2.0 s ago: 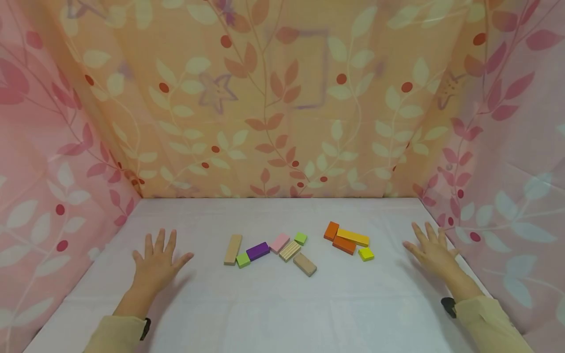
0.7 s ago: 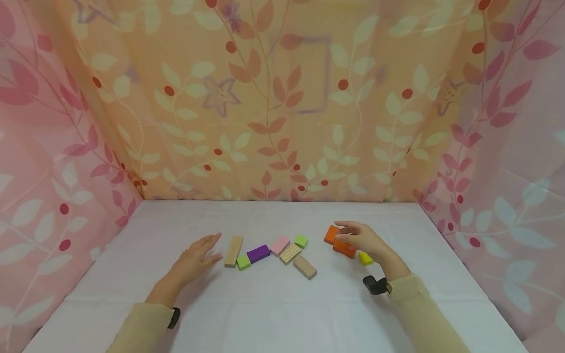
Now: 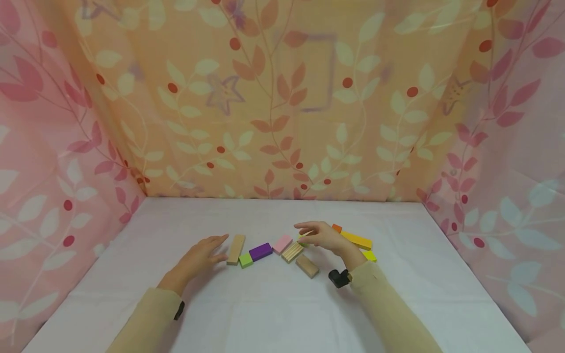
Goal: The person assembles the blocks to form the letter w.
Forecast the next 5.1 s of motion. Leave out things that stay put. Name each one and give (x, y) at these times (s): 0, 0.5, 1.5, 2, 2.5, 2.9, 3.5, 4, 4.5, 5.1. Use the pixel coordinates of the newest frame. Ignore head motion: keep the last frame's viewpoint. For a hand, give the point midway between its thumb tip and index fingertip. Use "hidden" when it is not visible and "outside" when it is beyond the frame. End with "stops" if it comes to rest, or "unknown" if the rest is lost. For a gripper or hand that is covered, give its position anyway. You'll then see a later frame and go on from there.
purple block: (260, 252) (260, 252) (260, 251) (262, 239) (266, 240) (261, 241) stops
long plain wooden block: (236, 249) (236, 249) (237, 249) (237, 249) (232, 253) (232, 255) (230, 258) (231, 255) (262, 272) (266, 269)
left hand: (226, 247) (232, 248) (236, 250) (235, 253) (229, 254) (232, 256) (229, 259) (230, 250) (260, 265) (268, 274)
right hand: (296, 234) (271, 243) (264, 252) (265, 234) (264, 236) (260, 239) stops

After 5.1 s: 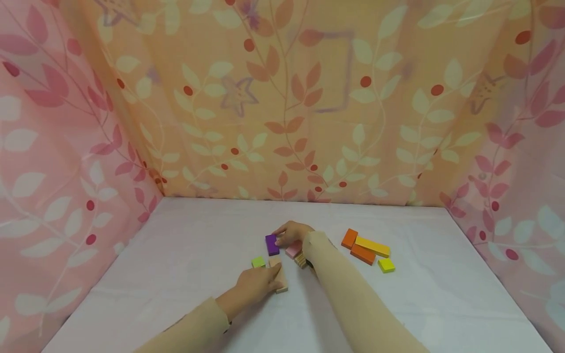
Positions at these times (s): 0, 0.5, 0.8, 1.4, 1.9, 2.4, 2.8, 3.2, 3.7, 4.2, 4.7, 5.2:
small green block: (258, 263) (258, 263) (258, 263) (258, 263) (258, 263) (258, 263) (258, 263) (276, 244) (296, 267) (297, 283) (294, 288) (294, 289)
left hand: (280, 278) (280, 273) (279, 273) (279, 279) (278, 286) (273, 295) (273, 294) (262, 272) (276, 257) stops
right hand: (273, 242) (272, 242) (272, 241) (272, 239) (265, 247) (258, 265) (258, 264) (275, 248) (294, 272) (295, 286) (292, 292) (292, 292)

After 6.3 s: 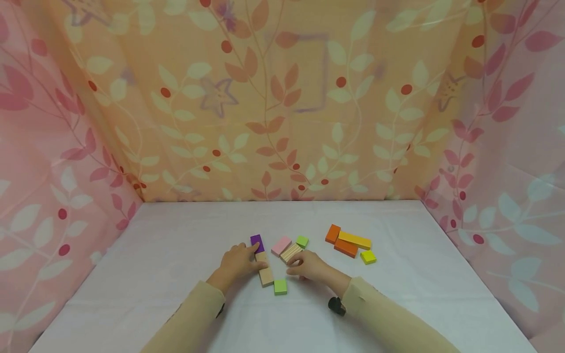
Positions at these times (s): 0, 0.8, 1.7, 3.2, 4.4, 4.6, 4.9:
striped wooden block: (290, 252) (291, 252) (291, 253) (292, 268) stops
right hand: (286, 271) (292, 254) (290, 257) (289, 264) (284, 245) (287, 246) (290, 240)

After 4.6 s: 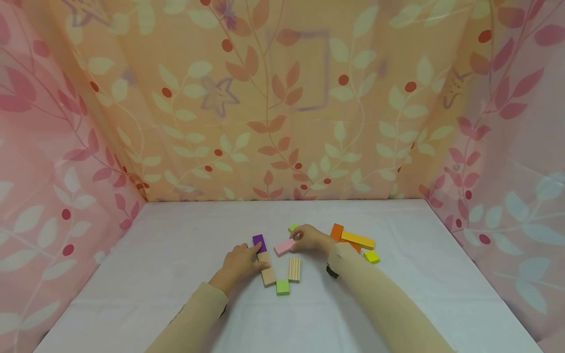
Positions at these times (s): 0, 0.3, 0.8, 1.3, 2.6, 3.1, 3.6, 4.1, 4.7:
pink block: (285, 246) (289, 240) (296, 236) (297, 244) stops
left hand: (263, 257) (264, 257) (263, 257) (263, 257) (263, 257) (263, 257) (263, 257) (263, 256) (285, 255)
right hand: (289, 246) (293, 239) (298, 231) (296, 237) (294, 245) (295, 245) (295, 245) (297, 240) (297, 229)

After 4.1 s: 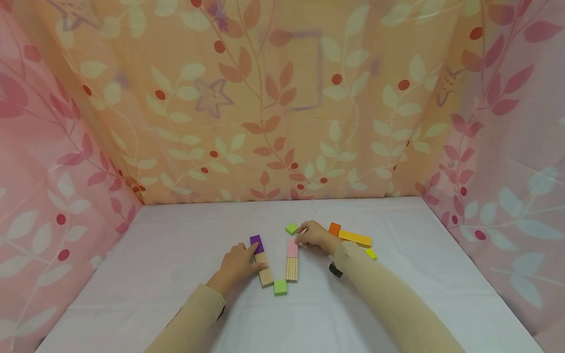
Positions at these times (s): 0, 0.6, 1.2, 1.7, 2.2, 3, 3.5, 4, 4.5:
small green block: (292, 228) (292, 228) (292, 229) (302, 232) stops
left hand: (260, 257) (281, 255) (294, 260) stops
right hand: (294, 239) (294, 229) (292, 232) (303, 235) (304, 239) (303, 238) (314, 232) (324, 241) (325, 244)

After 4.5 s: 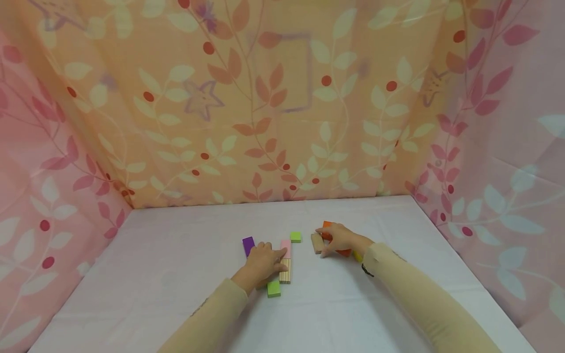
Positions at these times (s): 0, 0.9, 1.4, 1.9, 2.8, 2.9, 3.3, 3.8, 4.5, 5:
short plain wooden block: (317, 243) (316, 244) (312, 249) (307, 251) stops
right hand: (318, 244) (316, 246) (312, 251) (306, 254) (312, 247) (317, 245) (334, 246) (344, 255) (336, 254) (334, 258)

